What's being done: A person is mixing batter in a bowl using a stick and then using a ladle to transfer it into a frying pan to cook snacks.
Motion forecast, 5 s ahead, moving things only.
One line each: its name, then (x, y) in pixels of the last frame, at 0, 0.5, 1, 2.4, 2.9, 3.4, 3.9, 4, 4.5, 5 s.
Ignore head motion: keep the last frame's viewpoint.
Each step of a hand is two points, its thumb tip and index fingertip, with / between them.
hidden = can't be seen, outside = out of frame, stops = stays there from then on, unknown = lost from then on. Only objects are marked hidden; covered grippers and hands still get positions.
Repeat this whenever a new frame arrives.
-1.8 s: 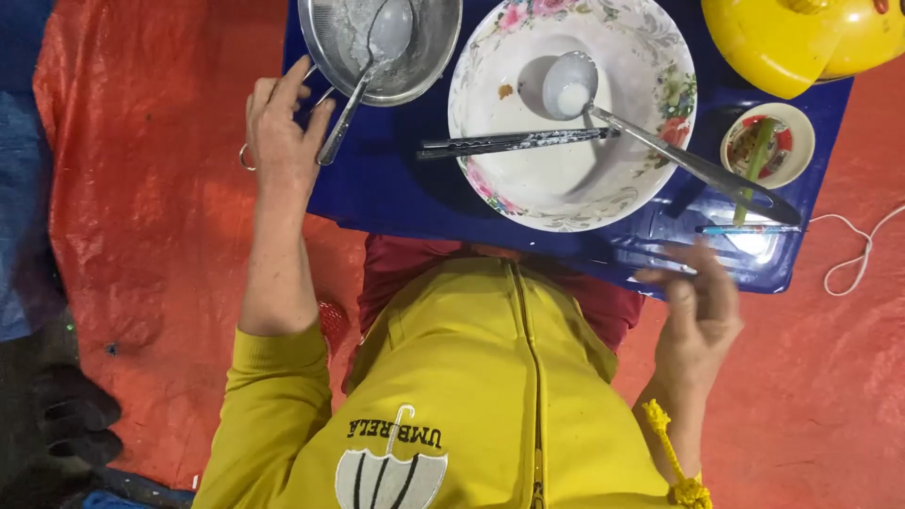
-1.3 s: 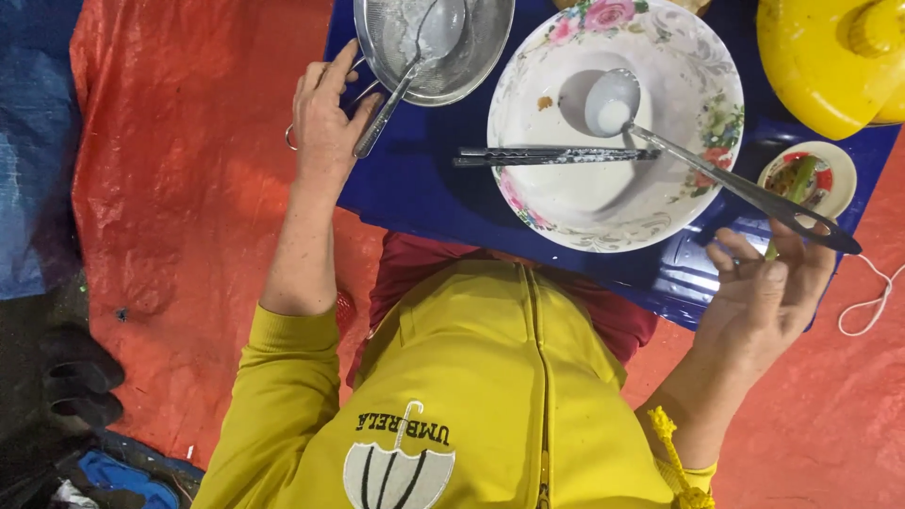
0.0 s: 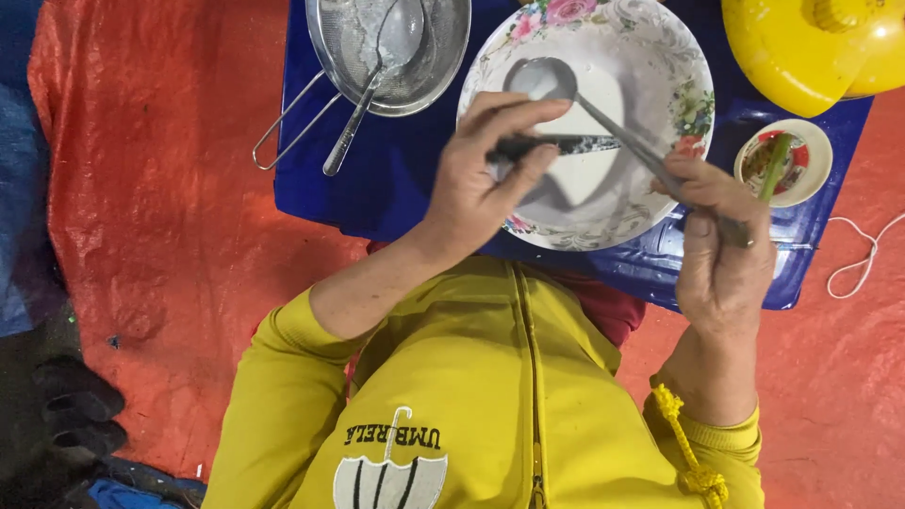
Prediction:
metal ladle: (631, 143) (638, 129) (696, 151) (685, 193) (702, 173) (675, 125) (692, 139) (702, 181) (695, 127) (680, 140)
pair of black chopsticks: (554, 144) (460, 172) (494, 182) (429, 153) (477, 138) (440, 153) (470, 147) (464, 147) (438, 164) (459, 157)
left hand: (549, 153)/(557, 112) (472, 172)/(481, 155) (523, 191)/(518, 184) (420, 167)/(418, 154) (476, 149)/(477, 136) (434, 153)/(448, 139) (473, 161)/(481, 150) (466, 161)/(475, 150) (436, 166)/(449, 152) (460, 171)/(473, 159)
right hand: (705, 215)/(695, 196) (676, 201)/(659, 187) (759, 225)/(739, 224) (780, 235)/(770, 240) (750, 235)/(723, 232) (747, 186)/(732, 178) (735, 209)/(721, 207) (762, 238)/(737, 232) (791, 184)/(785, 178) (716, 210)/(705, 200)

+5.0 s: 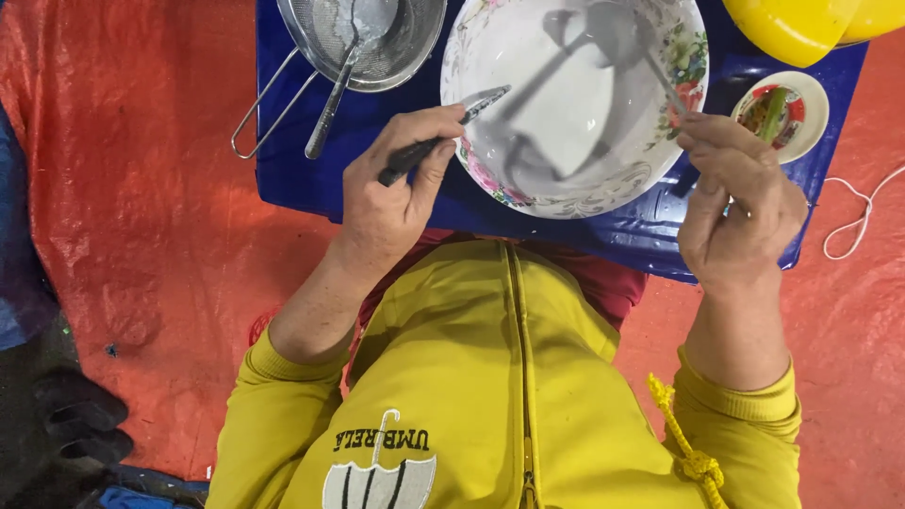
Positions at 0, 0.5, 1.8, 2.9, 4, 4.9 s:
metal ladle: (674, 99) (626, 168) (656, 164) (649, 93) (682, 173) (624, 145)
pair of black chopsticks: (445, 131) (432, 117) (424, 143) (459, 122) (422, 124) (425, 156)
left hand: (446, 144)/(459, 131) (425, 133)/(438, 117) (421, 152)/(432, 134) (467, 139)/(474, 122) (396, 121)/(411, 112) (406, 150)/(422, 145)
right hand: (715, 168)/(703, 159) (682, 217)/(703, 207) (709, 188)/(737, 179) (688, 154)/(668, 168) (747, 234)/(773, 237) (689, 198)/(684, 210)

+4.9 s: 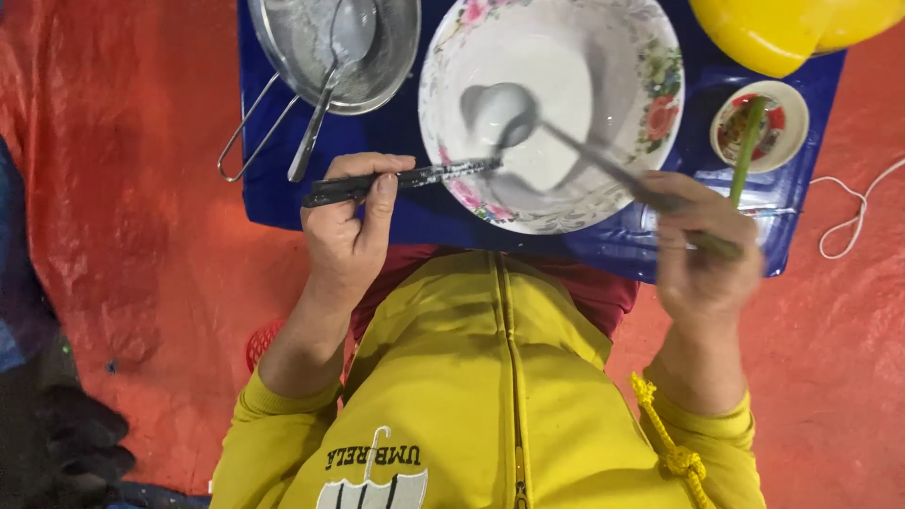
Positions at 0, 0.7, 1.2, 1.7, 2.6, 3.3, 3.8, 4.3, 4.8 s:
metal ladle: (601, 163) (625, 134) (650, 192) (638, 116) (653, 180) (587, 138) (633, 132) (597, 153) (583, 145)
pair of black chopsticks: (403, 180) (393, 186) (436, 157) (384, 189) (431, 157) (373, 188) (420, 153) (382, 169) (358, 167)
left hand: (383, 175)/(400, 169) (389, 195)/(399, 184) (451, 184)/(456, 169) (384, 201)/(391, 186) (439, 176)/(452, 161) (360, 191)/(377, 174) (428, 171)/(439, 158) (380, 189)/(393, 172) (344, 183)/(364, 168)
right hand: (666, 214)/(663, 226) (686, 200)/(676, 217) (712, 244)/(691, 264) (682, 184)/(701, 183) (707, 223)/(691, 246) (644, 194)/(651, 192) (670, 203)/(656, 214) (658, 170)/(695, 157) (648, 188)/(649, 195)

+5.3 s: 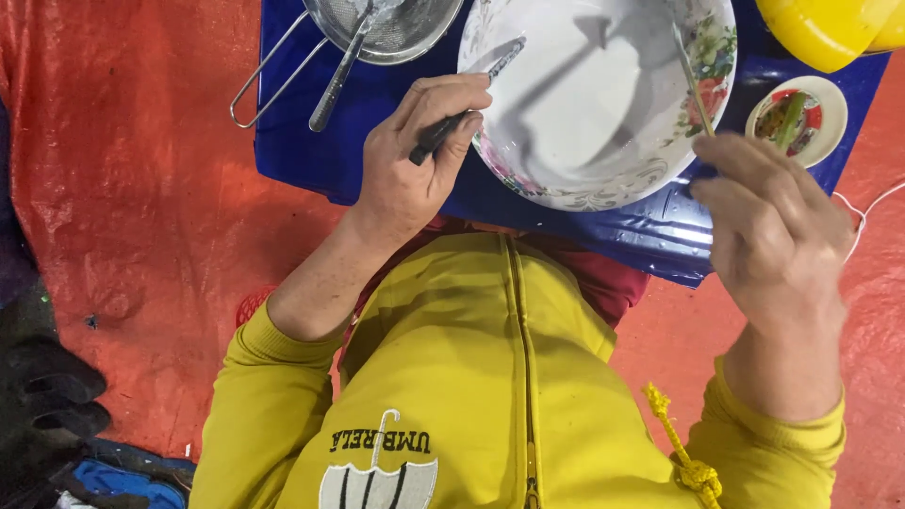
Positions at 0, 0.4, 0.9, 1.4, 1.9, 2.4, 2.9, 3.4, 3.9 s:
metal ladle: (693, 91) (665, 137) (656, 103) (700, 93) (685, 104) (668, 105) (712, 137) (702, 68) (642, 67)
pair of black chopsticks: (468, 99) (453, 107) (445, 138) (464, 109) (436, 129) (443, 131) (464, 102) (427, 129) (461, 91)
left hand: (472, 118)/(485, 102) (452, 126)/(467, 109) (446, 137)/(458, 123) (471, 121)/(483, 111) (433, 143)/(444, 130) (445, 128)/(461, 113) (471, 117)/(482, 102) (425, 128)/(442, 113) (464, 106)/(480, 91)
right hand: (727, 173)/(707, 187) (757, 132)/(781, 131) (712, 162)/(711, 162) (736, 167)/(722, 179) (789, 128)/(808, 120) (741, 152)/(724, 162) (758, 192)/(739, 208) (772, 129)/(775, 138) (696, 131)/(684, 149)

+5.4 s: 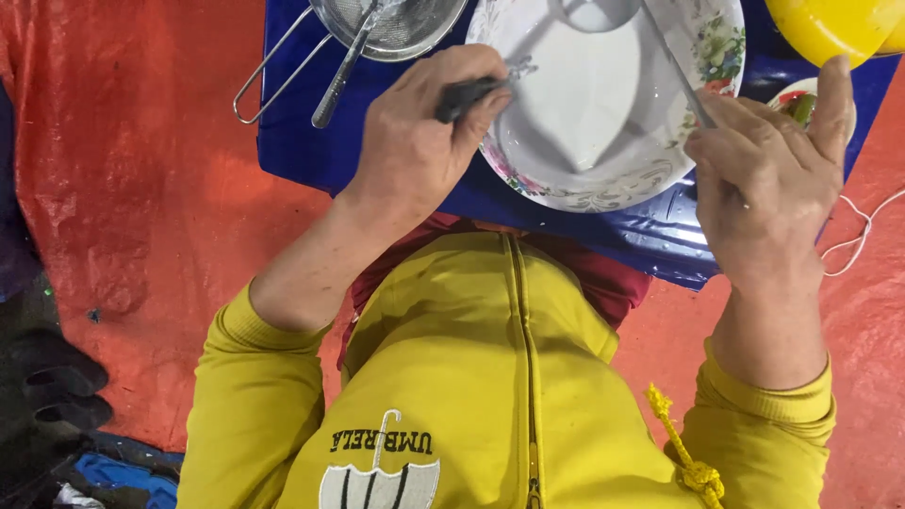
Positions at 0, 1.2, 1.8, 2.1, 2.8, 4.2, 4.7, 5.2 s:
metal ladle: (676, 71) (769, 93) (707, 101) (610, 103) (710, 152) (710, 104) (673, 70) (714, 165)
pair of black chopsticks: (485, 88) (432, 153) (441, 172) (443, 175) (476, 121) (438, 124) (446, 76) (471, 125)
left hand: (505, 94)/(499, 82) (431, 161)/(442, 142) (440, 187)/(448, 165) (442, 186)/(454, 165) (487, 129)/(491, 114) (441, 129)/(450, 111) (440, 85)/(455, 62) (484, 127)/(487, 117)
right hand: (722, 124)/(699, 143) (894, 275)/(833, 221) (750, 192)/(721, 208) (655, 169)/(643, 173) (746, 206)/(744, 214) (738, 177)/(726, 187) (710, 135)/(697, 158) (768, 206)/(791, 212)

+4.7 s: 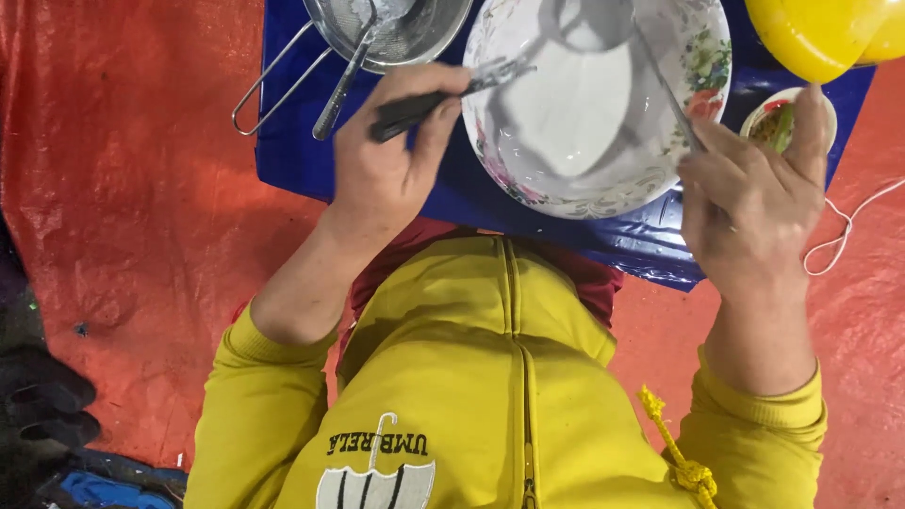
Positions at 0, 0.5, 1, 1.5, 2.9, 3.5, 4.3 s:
metal ladle: (665, 88) (705, 177) (731, 126) (777, 138) (700, 178) (775, 135) (668, 119)
pair of black chopsticks: (452, 96) (475, 141) (442, 153) (482, 162) (468, 142) (451, 120) (459, 116)
left hand: (447, 105)/(461, 82) (488, 143)/(491, 134) (444, 163)/(454, 140) (486, 172)/(495, 153) (474, 152)/(480, 129) (421, 118)/(439, 107) (457, 125)/(472, 106)
right hand: (701, 149)/(689, 171) (757, 216)/(778, 222) (842, 177)/(868, 138) (838, 267)/(794, 247) (790, 175)/(810, 171) (820, 337)/(838, 278) (715, 187)/(694, 194)

